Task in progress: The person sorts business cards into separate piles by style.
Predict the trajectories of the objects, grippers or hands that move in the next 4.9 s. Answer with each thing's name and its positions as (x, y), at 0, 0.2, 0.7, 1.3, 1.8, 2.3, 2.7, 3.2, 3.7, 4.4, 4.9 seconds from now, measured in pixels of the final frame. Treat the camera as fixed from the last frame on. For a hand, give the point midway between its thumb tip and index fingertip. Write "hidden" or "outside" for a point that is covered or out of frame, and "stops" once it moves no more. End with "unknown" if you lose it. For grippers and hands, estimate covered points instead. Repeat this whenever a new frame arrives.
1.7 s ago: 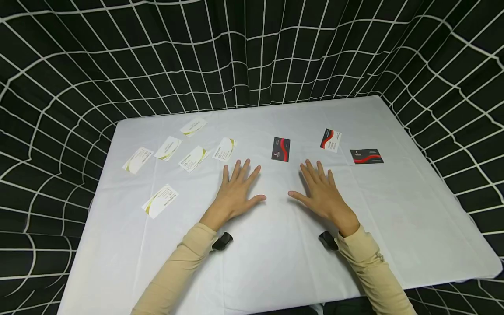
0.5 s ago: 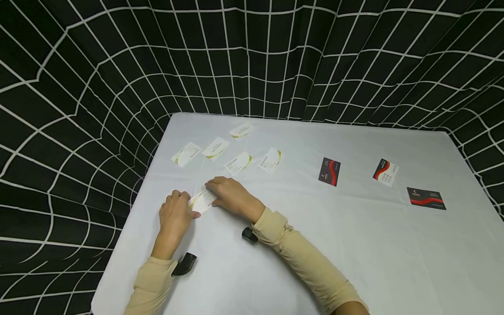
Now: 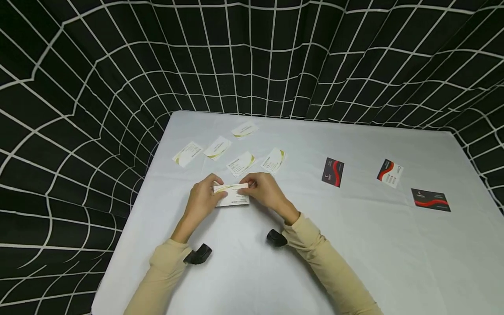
white and gold business card: (232, 194) (256, 191) (274, 194) (274, 195) (274, 195) (274, 195) hidden hidden hidden hidden hidden
white and gold business card: (274, 159) (274, 159) (274, 159) (272, 162) (273, 162) (278, 170) (270, 193) stops
white and gold business card: (241, 164) (241, 164) (241, 164) (241, 164) (241, 164) (241, 164) (241, 164) (241, 164) (241, 164) (243, 164) (259, 170)
left hand: (229, 190) (254, 185) (270, 190) (272, 178) (275, 169) (278, 170) (270, 187) (272, 189) (271, 190) (240, 169) (254, 169)
right hand: (243, 189) (270, 186) (289, 188) (284, 166) (283, 160) (295, 167) (288, 195) (291, 195) (290, 195) (266, 166) (278, 171)

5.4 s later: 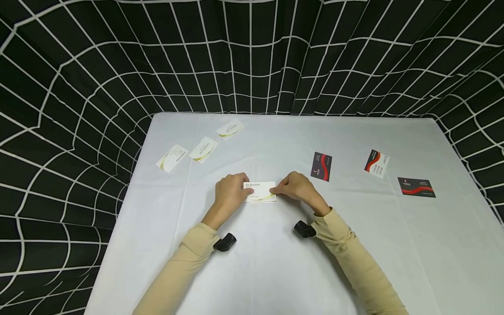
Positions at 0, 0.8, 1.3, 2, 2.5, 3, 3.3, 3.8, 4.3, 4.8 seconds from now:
white and gold business card: (203, 149) (203, 149) (207, 147) (214, 156) (250, 167) (260, 184) (261, 191) (259, 193) (256, 194) hidden
left hand: (255, 187) (255, 188) (214, 154) (212, 157) (248, 167) (257, 179) (257, 187) (256, 188) (179, 161) (177, 165)
right hand: (279, 193) (281, 196) (281, 190) (282, 188) (277, 173) (279, 186) (280, 195) (278, 197) (264, 189) (223, 178)

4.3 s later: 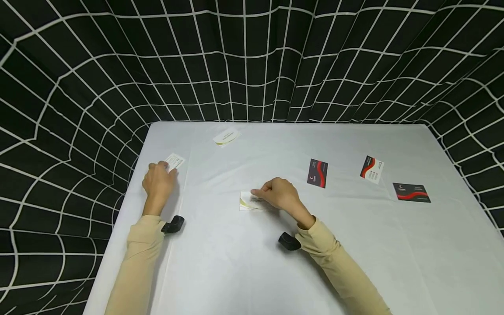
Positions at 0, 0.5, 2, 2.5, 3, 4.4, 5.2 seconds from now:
white and gold business card: (172, 163) (176, 169) (258, 202) (257, 202) (257, 202) hidden hidden
white and gold business card: (227, 137) (227, 137) (227, 137) (227, 137) (243, 153) (263, 202) (263, 202)
black and red business card: (317, 173) (317, 173) (317, 173) (317, 173) (317, 173) (320, 175) (329, 189)
left hand: (176, 168) (174, 173) (253, 194) (225, 144) (236, 153) (272, 191) (316, 193)
right hand: (260, 196) (219, 185) (277, 204) (272, 178) (265, 155) (314, 169) (335, 179)

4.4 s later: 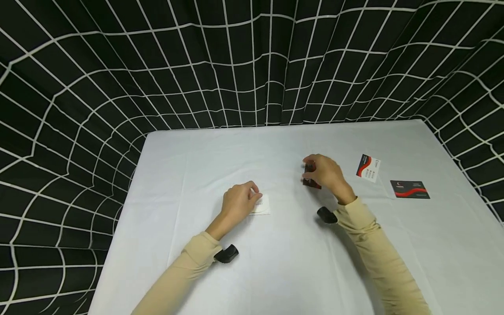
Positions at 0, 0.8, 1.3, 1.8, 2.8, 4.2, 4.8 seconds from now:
black and red business card: (311, 176) (320, 189) (316, 206) (316, 202) (316, 202) hidden hidden
black, red and white business card: (369, 168) (369, 168) (369, 168) (368, 168) (345, 186) (312, 205) (312, 205)
black and red business card: (410, 189) (410, 189) (410, 189) (410, 189) (410, 189) (408, 188) (376, 196)
left hand: (265, 194) (311, 194) (302, 197) (313, 192) (342, 183) (355, 203) (374, 197)
right hand: (307, 170) (329, 179) (329, 204) (367, 167) (360, 183) (424, 190) (395, 188)

